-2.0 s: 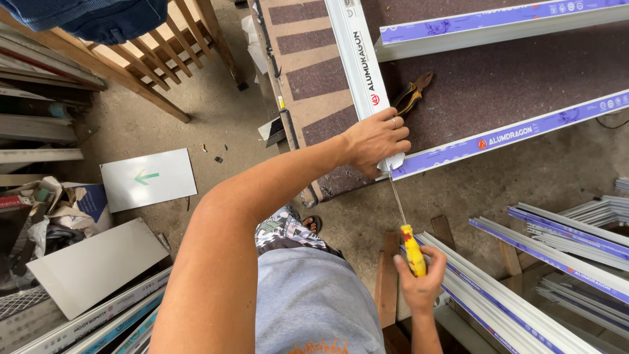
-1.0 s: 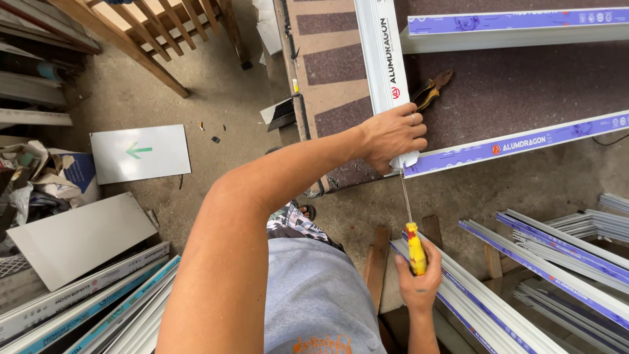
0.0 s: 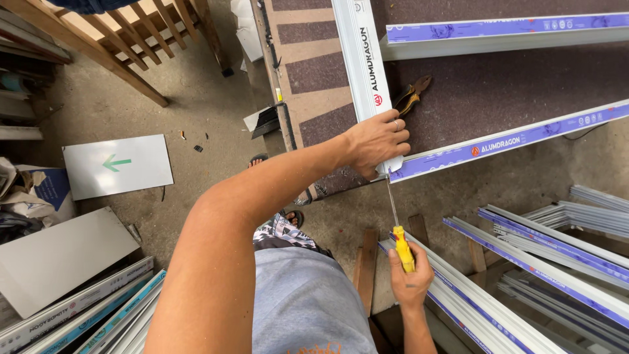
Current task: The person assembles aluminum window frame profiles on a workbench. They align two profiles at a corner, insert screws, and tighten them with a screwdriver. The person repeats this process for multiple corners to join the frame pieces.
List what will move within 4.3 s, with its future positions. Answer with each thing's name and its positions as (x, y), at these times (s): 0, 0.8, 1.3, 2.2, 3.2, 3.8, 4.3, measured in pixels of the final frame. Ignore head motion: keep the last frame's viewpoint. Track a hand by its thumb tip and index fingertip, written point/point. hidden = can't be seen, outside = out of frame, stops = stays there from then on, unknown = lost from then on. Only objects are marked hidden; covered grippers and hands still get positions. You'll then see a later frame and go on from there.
yellow and red screwdriver: (399, 234) (391, 235) (391, 234) (440, 199) (417, 173) (473, 160) (347, 124)
left hand: (372, 176)/(395, 151) (369, 177)/(392, 149) (368, 173)/(389, 146) (392, 189)/(378, 169) (393, 187)/(379, 165) (416, 179)/(388, 178) (411, 148)/(397, 153)
right hand: (400, 252)/(403, 244) (393, 255)/(389, 246) (397, 253)/(391, 240) (408, 188)/(432, 172) (390, 176)/(408, 154) (447, 171)/(457, 147) (343, 137)/(344, 116)

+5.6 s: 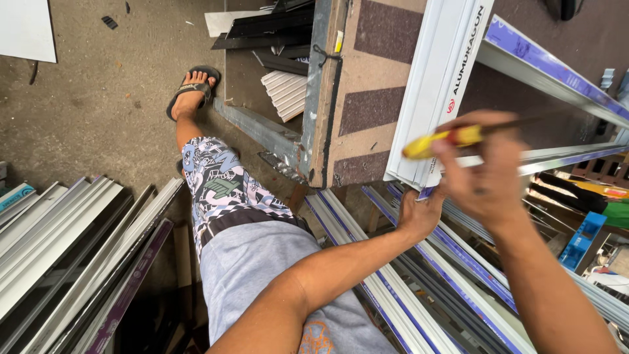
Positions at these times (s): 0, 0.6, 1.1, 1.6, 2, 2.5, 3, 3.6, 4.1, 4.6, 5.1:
yellow and red screwdriver: (462, 136) (475, 131) (576, 195) (403, 275) (414, 256) (415, 258) (415, 256) (419, 247) (431, 246) (403, 256) (406, 249)
left hand: (446, 187)/(441, 186) (446, 188)/(441, 186) (457, 196)/(446, 196) (475, 205)/(480, 161) (454, 212)/(437, 174) (450, 206)/(443, 180) (451, 206)/(445, 183) (449, 205)/(445, 185) (449, 206)/(444, 184) (448, 206)/(446, 186) (451, 208)/(450, 189)
right hand: (420, 146)/(441, 130) (428, 143)/(441, 131) (563, 203)/(564, 184) (396, 293)/(406, 275) (407, 272)/(417, 257) (408, 273)/(419, 258) (407, 271)/(419, 258) (412, 261)/(424, 249) (422, 259)/(440, 249) (389, 274)/(410, 267) (414, 266)/(406, 260)

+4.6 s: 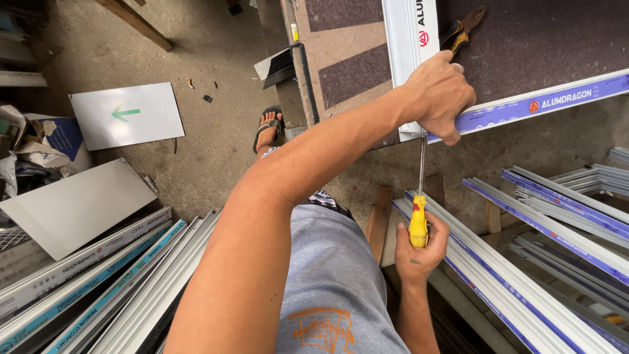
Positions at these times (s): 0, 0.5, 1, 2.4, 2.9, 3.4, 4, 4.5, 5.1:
yellow and red screwdriver: (419, 203) (434, 200) (425, 207) (426, 202) (428, 199) (423, 200) (422, 204) (424, 204) (419, 208)
left hand: (446, 137)/(441, 118) (447, 138)/(441, 119) (446, 139)/(438, 124) (444, 139)/(436, 122) (443, 141)/(437, 121) (441, 141)/(436, 123) (448, 147)/(442, 130) (449, 147)/(451, 121) (442, 146)/(456, 116)
right hand: (406, 222)/(428, 212) (443, 216)/(437, 211) (430, 221)/(424, 211) (417, 222)/(422, 213) (421, 221)/(424, 213) (420, 218)/(421, 208) (427, 218)/(417, 212) (421, 221)/(424, 210) (425, 221)/(413, 212)

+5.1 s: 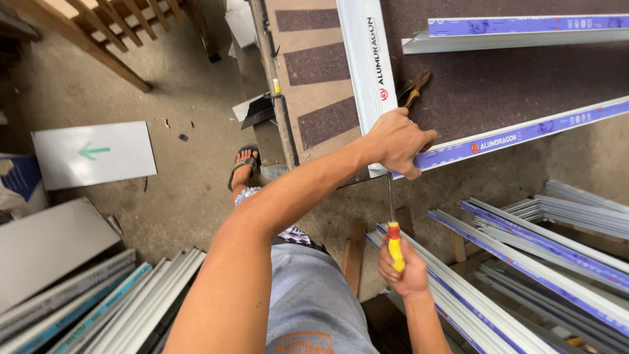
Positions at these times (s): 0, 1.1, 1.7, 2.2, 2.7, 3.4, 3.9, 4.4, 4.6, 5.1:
yellow and red screwdriver: (393, 230) (398, 222) (398, 229) (399, 228) (403, 225) (398, 228) (398, 225) (377, 252) (383, 257) (359, 284)
left hand: (410, 173)/(420, 147) (411, 172)/(425, 145) (410, 170)/(423, 143) (412, 170)/(427, 142) (413, 169)/(427, 140) (371, 170)/(391, 137) (384, 149)/(416, 126) (335, 109)/(335, 98) (373, 84)/(378, 73) (365, 58)/(370, 55)
right hand: (399, 242)/(388, 235) (412, 241)/(394, 235) (405, 242)/(393, 234) (410, 238)/(392, 236) (408, 229)/(395, 227) (381, 245)/(393, 244) (386, 254)/(390, 246) (361, 265)/(367, 261) (364, 269)/(371, 265) (341, 283)/(348, 286)

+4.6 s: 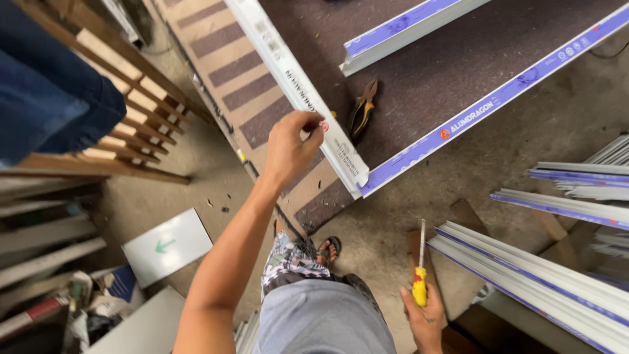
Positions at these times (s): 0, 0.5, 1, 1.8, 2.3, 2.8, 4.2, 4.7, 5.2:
yellow and red screwdriver: (420, 273) (410, 306) (404, 277) (425, 268) (386, 272) (389, 265) (375, 245) (383, 243) (385, 238)
small metal screw: hidden hidden hidden hidden (358, 218) (360, 205) (361, 182) (365, 179) (371, 178)
left hand: (317, 131)/(318, 120) (324, 100)/(329, 94) (338, 96)/(341, 94) (338, 197)/(335, 178) (351, 220)/(357, 216) (354, 207)/(361, 203) (361, 185)/(369, 184) (364, 184)/(372, 182) (375, 191)/(375, 176)
right hand: (402, 292)/(410, 286) (390, 310)/(400, 311) (381, 284)/(389, 284) (405, 288)/(415, 279) (383, 295)/(395, 275) (388, 284)/(398, 265) (370, 265)/(381, 249) (378, 265)/(388, 248) (380, 266)/(394, 248)

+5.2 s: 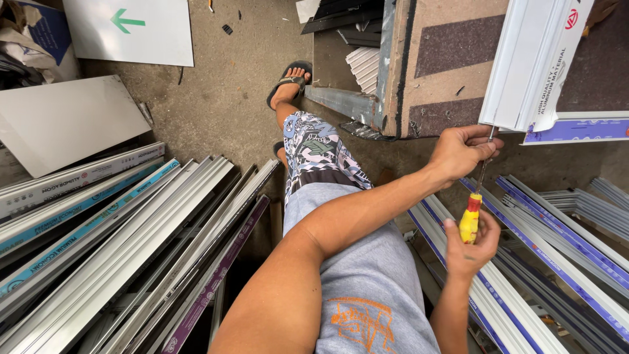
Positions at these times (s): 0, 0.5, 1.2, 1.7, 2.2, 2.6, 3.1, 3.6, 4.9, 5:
yellow and red screwdriver: (476, 200) (469, 200) (472, 208) (469, 210) (462, 209) (457, 206) (459, 209) (451, 208) (459, 207) (459, 209)
small metal screw: (492, 132) (485, 134) (478, 146) (473, 146) (469, 148) (469, 144) (472, 148) (464, 148) stops
left hand: (491, 148)/(492, 132) (489, 144)/(486, 130) (467, 169)/(466, 136) (473, 106)/(525, 88) (473, 102)/(518, 89) (486, 93)/(519, 88) (484, 98)/(517, 92) (488, 98)/(517, 94) (493, 104)/(523, 101) (491, 105)/(523, 102)
right hand: (458, 223)/(475, 211) (458, 223)/(467, 213) (467, 224)/(479, 215) (471, 231)/(470, 218) (462, 229)/(459, 216) (458, 224)/(457, 213) (464, 223)/(454, 215) (455, 224)/(446, 217) (452, 227)/(459, 220) (452, 225)/(465, 221)

